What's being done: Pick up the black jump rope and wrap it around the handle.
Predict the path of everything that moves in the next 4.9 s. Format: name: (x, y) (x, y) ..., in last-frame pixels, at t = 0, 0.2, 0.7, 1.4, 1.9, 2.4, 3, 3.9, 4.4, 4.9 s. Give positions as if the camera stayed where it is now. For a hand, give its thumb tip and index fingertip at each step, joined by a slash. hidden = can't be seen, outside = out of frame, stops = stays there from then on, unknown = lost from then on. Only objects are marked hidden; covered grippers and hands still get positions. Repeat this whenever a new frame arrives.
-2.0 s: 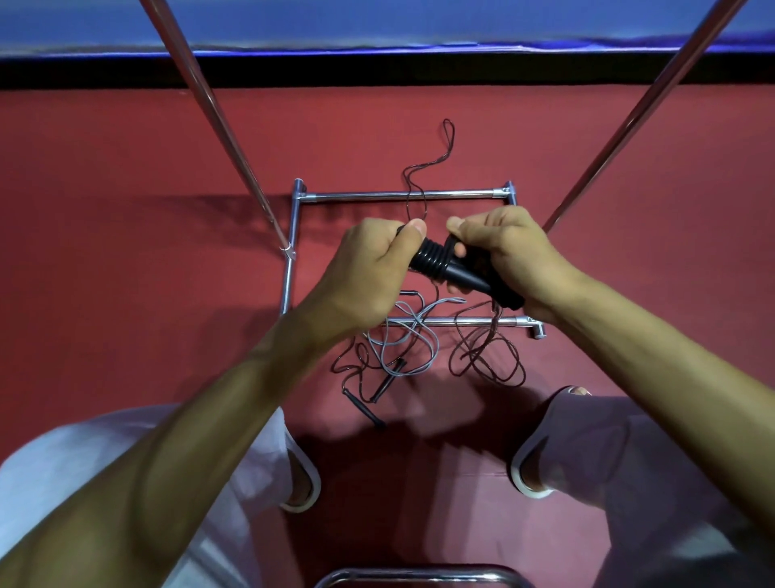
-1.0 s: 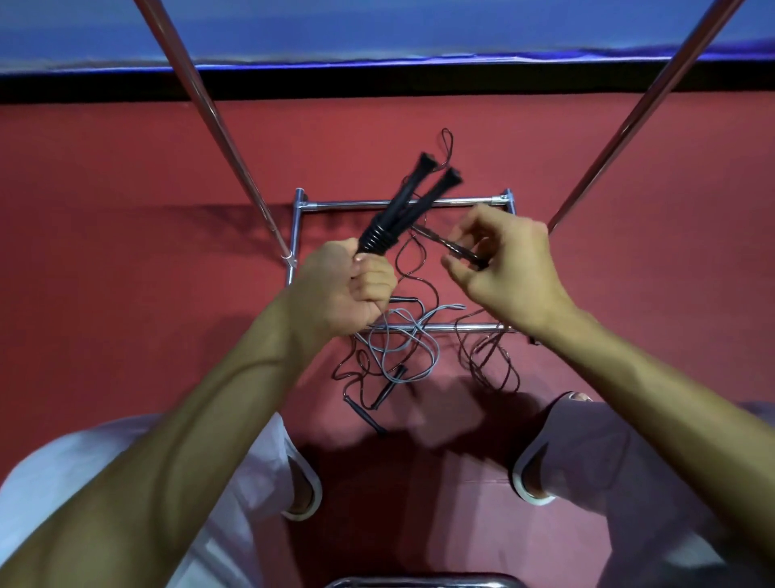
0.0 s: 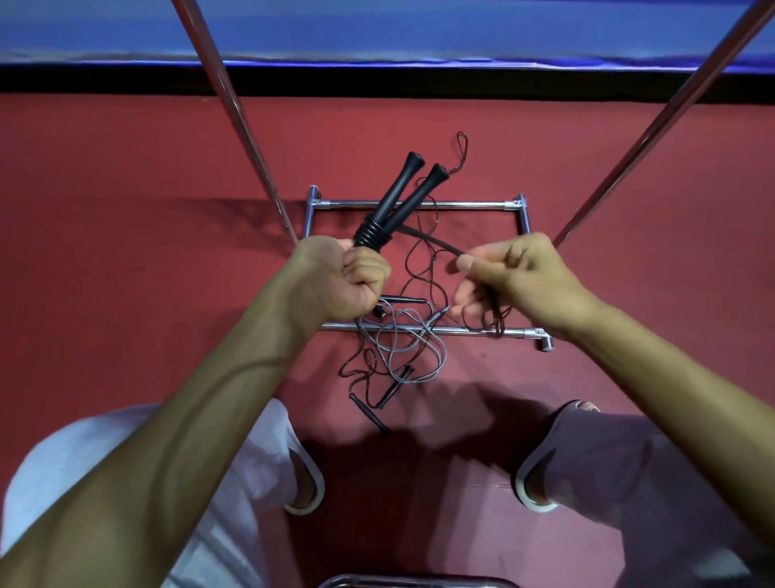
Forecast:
black jump rope with thick handles: (374, 233) (375, 238) (372, 235) (392, 240) (413, 303) (431, 295) (455, 284) (455, 315) (463, 320) (447, 273)
left hand: (368, 249)/(359, 241) (366, 257)/(354, 249) (365, 257)/(350, 245) (358, 235)/(368, 263) (400, 251)/(381, 278) (414, 268)/(391, 286) (428, 251)/(410, 297) (496, 345)/(437, 335) (506, 338)/(448, 335) (489, 281)/(446, 243)
right hand: (462, 260)/(455, 275) (450, 279)/(445, 309) (463, 251)/(460, 275) (452, 269)/(461, 288) (456, 297)/(466, 314) (473, 279)/(490, 305) (466, 246)/(495, 278) (446, 266)/(481, 297) (469, 283)/(497, 302) (460, 289)/(476, 281)

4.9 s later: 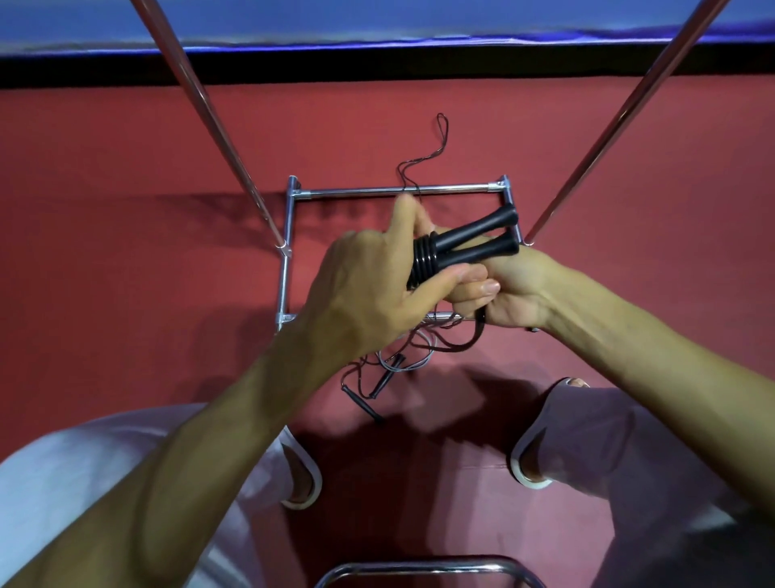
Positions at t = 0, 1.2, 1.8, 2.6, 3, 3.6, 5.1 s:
black jump rope with thick handles: (427, 257) (384, 219) (374, 223) (428, 283) (435, 287) (436, 274) (392, 219)
left hand: (471, 263)/(425, 226) (393, 192)/(363, 247) (379, 185)/(346, 250) (472, 306)/(404, 288) (468, 292)/(422, 291) (473, 277)/(428, 299) (396, 192)/(385, 240)
right hand: (443, 273)/(458, 264) (459, 235)/(463, 241) (458, 244)/(466, 283) (464, 250)/(460, 270) (477, 280)/(482, 297) (466, 253)/(500, 281) (480, 234)/(488, 256)

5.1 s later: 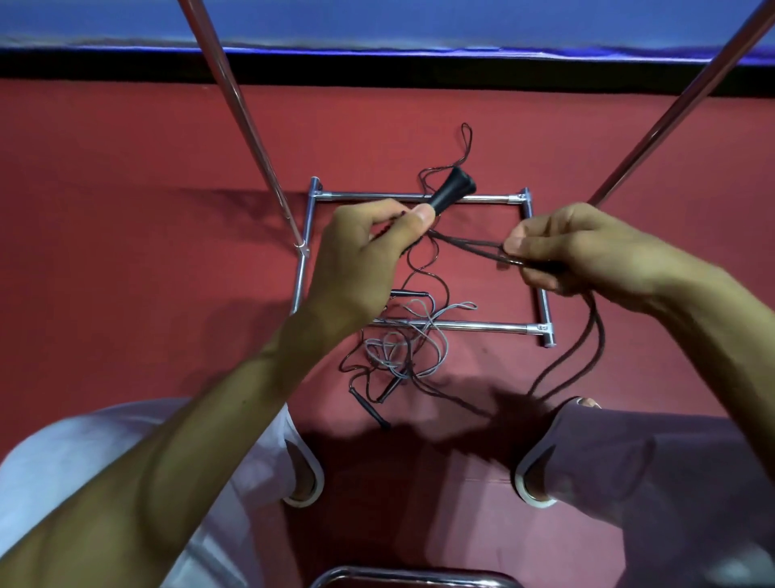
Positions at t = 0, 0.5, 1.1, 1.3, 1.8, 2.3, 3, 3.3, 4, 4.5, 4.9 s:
black jump rope with thick handles: (419, 225) (401, 223) (408, 238) (431, 272) (441, 292) (451, 285) (439, 284) (420, 239) (399, 235) (408, 262) (431, 303)
left hand: (427, 199)/(410, 246) (405, 188)/(388, 237) (439, 230)/(417, 253) (460, 271)/(413, 283) (476, 298)/(423, 300) (482, 301)/(425, 316) (468, 280)/(452, 275) (440, 223)/(414, 259) (408, 197)/(396, 240) (425, 228)/(401, 269) (460, 312)/(421, 313)
right hand: (505, 245)/(512, 268) (495, 236)/(500, 263) (497, 228)/(512, 263) (499, 249)/(508, 266) (478, 269)/(488, 302) (486, 257)/(490, 269) (460, 299)/(474, 303) (456, 249)/(465, 283) (491, 237)/(484, 252) (498, 239)/(496, 271) (470, 273)/(455, 299)

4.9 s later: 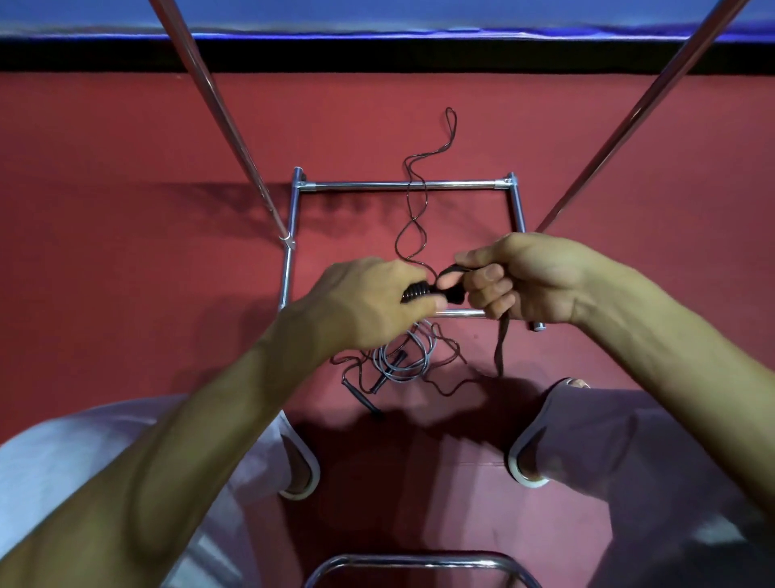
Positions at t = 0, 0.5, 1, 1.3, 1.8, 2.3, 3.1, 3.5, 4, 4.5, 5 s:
black jump rope with thick handles: (418, 292) (417, 262) (423, 307) (407, 237) (402, 239) (428, 282) (364, 229) (359, 231) (377, 236) (414, 263) (408, 275)
left hand: (447, 299)/(409, 302) (450, 274)/(397, 286) (463, 321)/(424, 348) (438, 250)/(401, 274) (436, 243)/(419, 262) (460, 265)/(450, 290) (380, 190)/(371, 226) (377, 189)/(367, 229) (389, 199)/(383, 237) (431, 266)/(412, 272) (449, 297)/(401, 287)
right hand: (457, 260)/(441, 286) (457, 256)/(464, 269) (458, 261)/(459, 268) (441, 252)/(475, 278) (428, 264)/(431, 288) (469, 202)/(461, 253) (448, 252)/(462, 243) (466, 235)/(439, 221) (460, 236)/(464, 259) (461, 250)/(463, 263) (435, 255)/(443, 274)

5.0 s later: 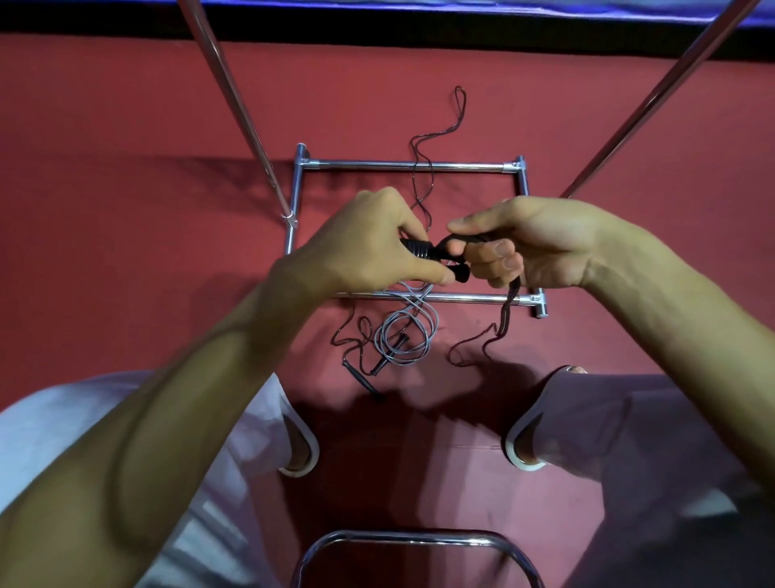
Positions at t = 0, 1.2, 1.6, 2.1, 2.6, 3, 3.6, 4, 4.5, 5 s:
black jump rope with thick handles: (419, 250) (426, 197) (428, 213) (405, 202) (393, 198) (382, 200) (409, 191) (424, 234) (426, 266) (432, 237)
left hand: (461, 274)/(410, 264) (461, 211)/(411, 228) (468, 217)/(465, 177) (436, 154)/(420, 198) (425, 148)/(410, 186) (412, 146)/(399, 183) (440, 178)/(428, 179) (454, 275)/(426, 234) (466, 282)/(445, 279) (466, 237)/(423, 270)
right hand: (449, 230)/(456, 249) (455, 227)/(485, 228) (447, 233)/(480, 234) (442, 202)/(453, 192) (470, 203)/(461, 222) (446, 212)/(464, 198) (462, 203)/(459, 236) (465, 227)/(463, 248) (471, 271)/(476, 257) (469, 209)/(508, 252)

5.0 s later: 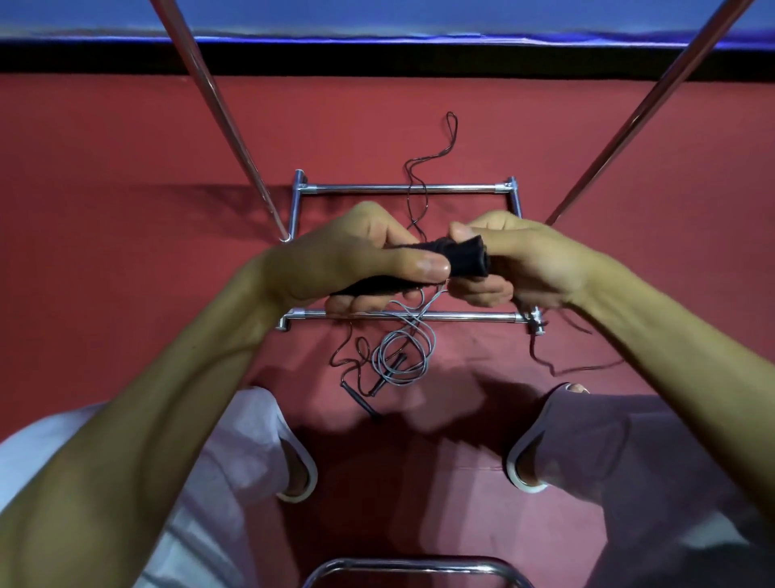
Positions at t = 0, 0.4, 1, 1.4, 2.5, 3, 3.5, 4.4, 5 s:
black jump rope with thick handles: (409, 267) (410, 258) (367, 209) (348, 208) (416, 263) (398, 325) (405, 265) (406, 227) (379, 220)
left hand: (441, 267)/(402, 297) (445, 271)/(424, 228) (389, 165)/(389, 195) (371, 159)/(365, 197) (462, 284)/(425, 256) (439, 329)/(417, 338) (430, 275)/(425, 287) (437, 230)/(438, 204) (392, 183)/(399, 186)
right hand: (444, 239)/(484, 278) (434, 269)/(447, 273) (443, 225)/(468, 234) (461, 213)/(470, 234) (463, 233)/(472, 254) (451, 301)/(454, 287) (447, 227)/(483, 271) (442, 235)/(451, 271) (440, 230)/(422, 253)

